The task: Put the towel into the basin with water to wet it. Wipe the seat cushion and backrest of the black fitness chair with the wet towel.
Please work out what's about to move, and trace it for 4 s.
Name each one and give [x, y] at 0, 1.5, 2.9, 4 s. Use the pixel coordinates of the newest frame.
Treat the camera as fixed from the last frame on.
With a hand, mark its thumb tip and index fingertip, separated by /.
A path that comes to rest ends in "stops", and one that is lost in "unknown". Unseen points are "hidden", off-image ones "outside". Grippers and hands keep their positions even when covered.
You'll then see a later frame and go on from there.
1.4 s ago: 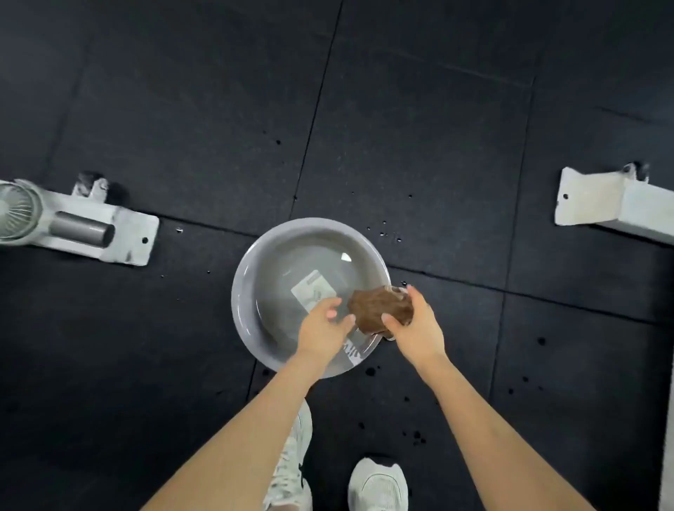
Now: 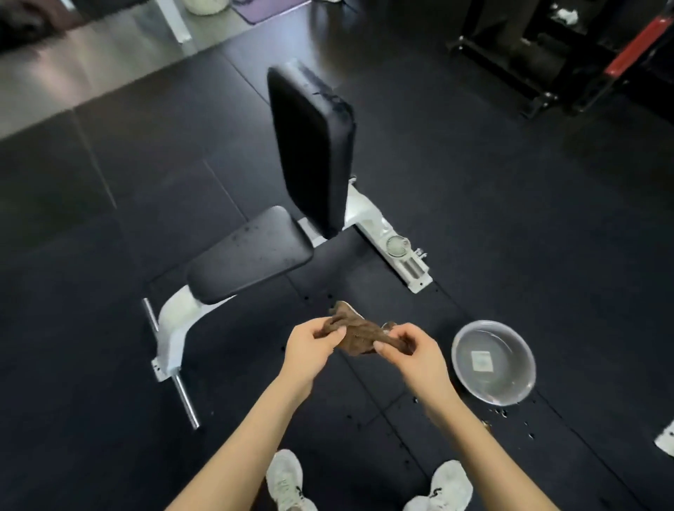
brown towel with white trim: [360, 333] [232, 255] [207, 262] [248, 250]
left hand: [344, 328]/[352, 323] [190, 250]/[203, 252] [181, 251]/[205, 256] [205, 251]/[205, 253]
right hand: [373, 345]/[384, 345] [211, 274]/[214, 252] [184, 272]/[202, 256] [227, 264]/[242, 245]

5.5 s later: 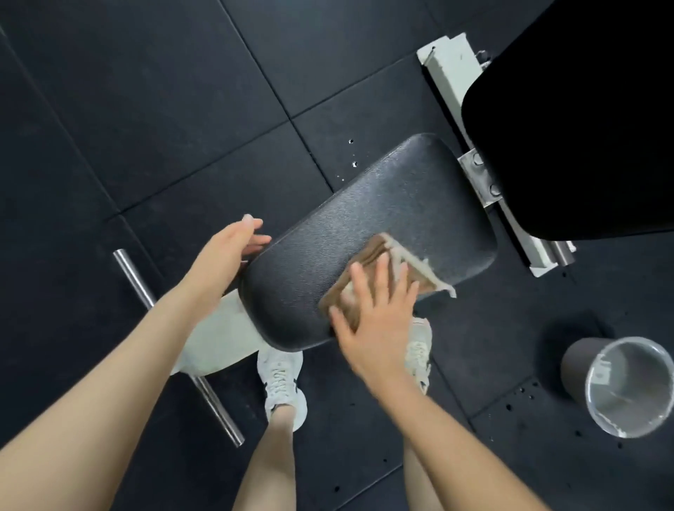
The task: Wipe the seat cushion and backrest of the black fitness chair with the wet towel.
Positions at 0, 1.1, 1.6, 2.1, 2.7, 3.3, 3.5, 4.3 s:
brown towel with white trim: [374, 279] [376, 291] [466, 254] [432, 309] hidden hidden hidden hidden
left hand: [250, 214]/[269, 220] [286, 255]/[295, 265] [361, 269]/[358, 247] [413, 245]/[408, 225] unknown
right hand: [332, 301]/[355, 259] [348, 332]/[339, 290] [438, 275]/[444, 234] [442, 307]/[449, 268] unknown

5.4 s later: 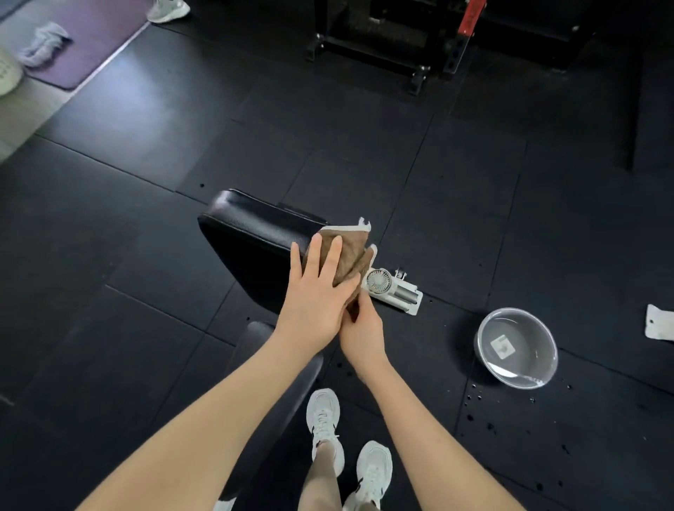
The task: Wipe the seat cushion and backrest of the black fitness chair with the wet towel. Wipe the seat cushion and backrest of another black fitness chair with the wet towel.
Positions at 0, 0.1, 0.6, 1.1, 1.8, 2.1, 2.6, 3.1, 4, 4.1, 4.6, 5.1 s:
brown towel with white trim: [345, 258] [346, 276] [325, 381] outside outside hidden outside outside outside outside outside outside
left hand: [344, 295]/[355, 274] [340, 311]/[353, 284] [298, 359]/[305, 364] outside/[445, 501] outside unknown
right hand: [343, 309]/[344, 282] [339, 327]/[335, 303] [337, 379]/[358, 351] [499, 497]/[457, 496] outside unknown

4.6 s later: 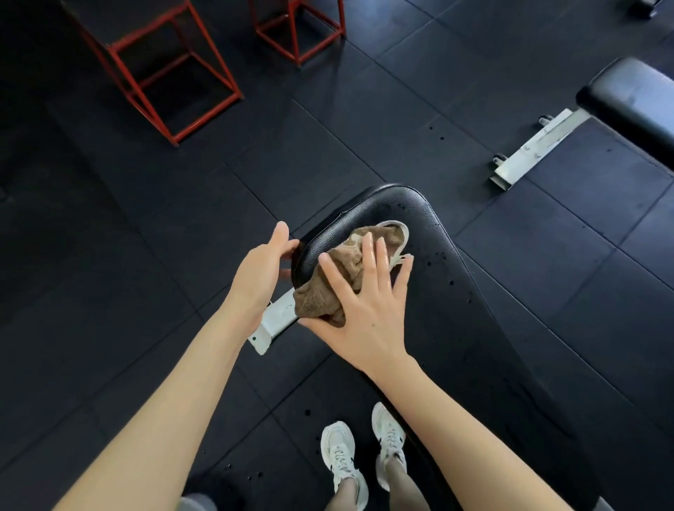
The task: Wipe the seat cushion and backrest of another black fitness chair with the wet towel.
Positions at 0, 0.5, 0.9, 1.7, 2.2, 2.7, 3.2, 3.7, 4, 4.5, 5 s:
brown towel with white trim: [345, 272] [384, 232] [377, 218] [435, 286] [413, 237] [464, 425] [490, 444] [523, 395] [477, 346] [485, 445] [512, 448]
left hand: [278, 225]/[305, 238] [296, 232]/[317, 234] [317, 232]/[320, 211] [369, 260]/[376, 233] [357, 254]/[373, 232] [432, 331]/[434, 313] [448, 328]/[458, 306] [439, 322]/[456, 299] [445, 323]/[454, 300] [518, 389]/[520, 366] [516, 389]/[520, 365]
right hand: [305, 303]/[327, 246] [363, 236]/[364, 206] [340, 227]/[364, 187] [437, 294]/[461, 256] [420, 236]/[434, 205] [459, 432]/[483, 406] [490, 445]/[508, 431] [524, 397]/[531, 381] [492, 345]/[497, 323] [467, 448]/[486, 425] [505, 438]/[517, 423]

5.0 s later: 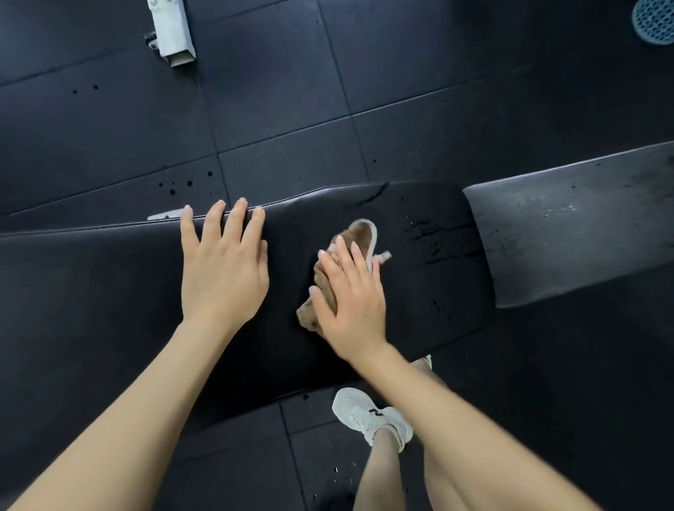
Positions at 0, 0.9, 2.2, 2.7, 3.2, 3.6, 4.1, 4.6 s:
brown towel with white trim: [335, 279] [392, 204] [410, 289] [458, 269] [447, 216] [453, 203] [472, 255] [458, 229]
left hand: [258, 242]/[249, 214] [313, 218]/[303, 202] [342, 238]/[341, 222] [349, 214]/[349, 202] [387, 193]/[379, 183] [384, 189]/[373, 187] [385, 187]/[372, 186] [388, 188]/[371, 197]
right hand: [315, 283]/[319, 253] [392, 197]/[386, 184] [386, 295]/[394, 280] [441, 259]/[446, 263] [421, 215]/[432, 211] [452, 179]/[449, 181] [451, 245]/[477, 235] [436, 220]/[452, 205]

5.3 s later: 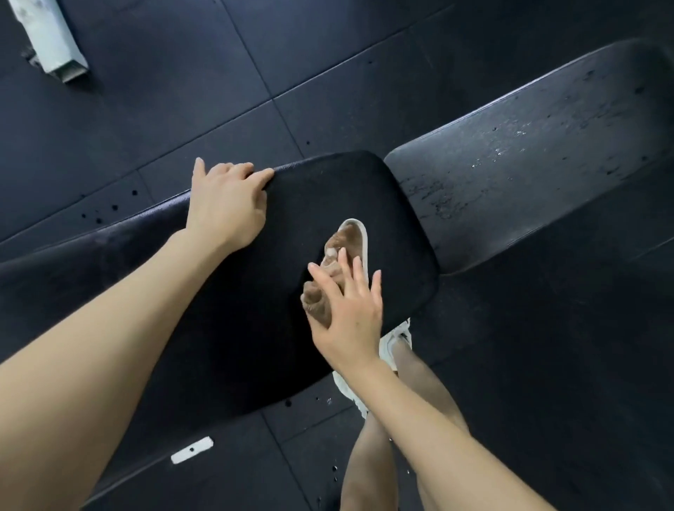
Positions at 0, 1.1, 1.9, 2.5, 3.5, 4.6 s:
brown towel with white trim: [335, 274] [381, 292] [426, 273] [491, 217] [535, 181] [564, 156]
left hand: [257, 190]/[263, 172] [266, 239]/[264, 206] [317, 235]/[305, 214] [391, 236]/[389, 216] [478, 251]/[472, 241] [616, 164]/[544, 182]
right hand: [306, 300]/[311, 266] [382, 313]/[365, 285] [425, 287]/[417, 256] [496, 258]/[486, 220] [543, 228]/[511, 184] [601, 170]/[542, 150]

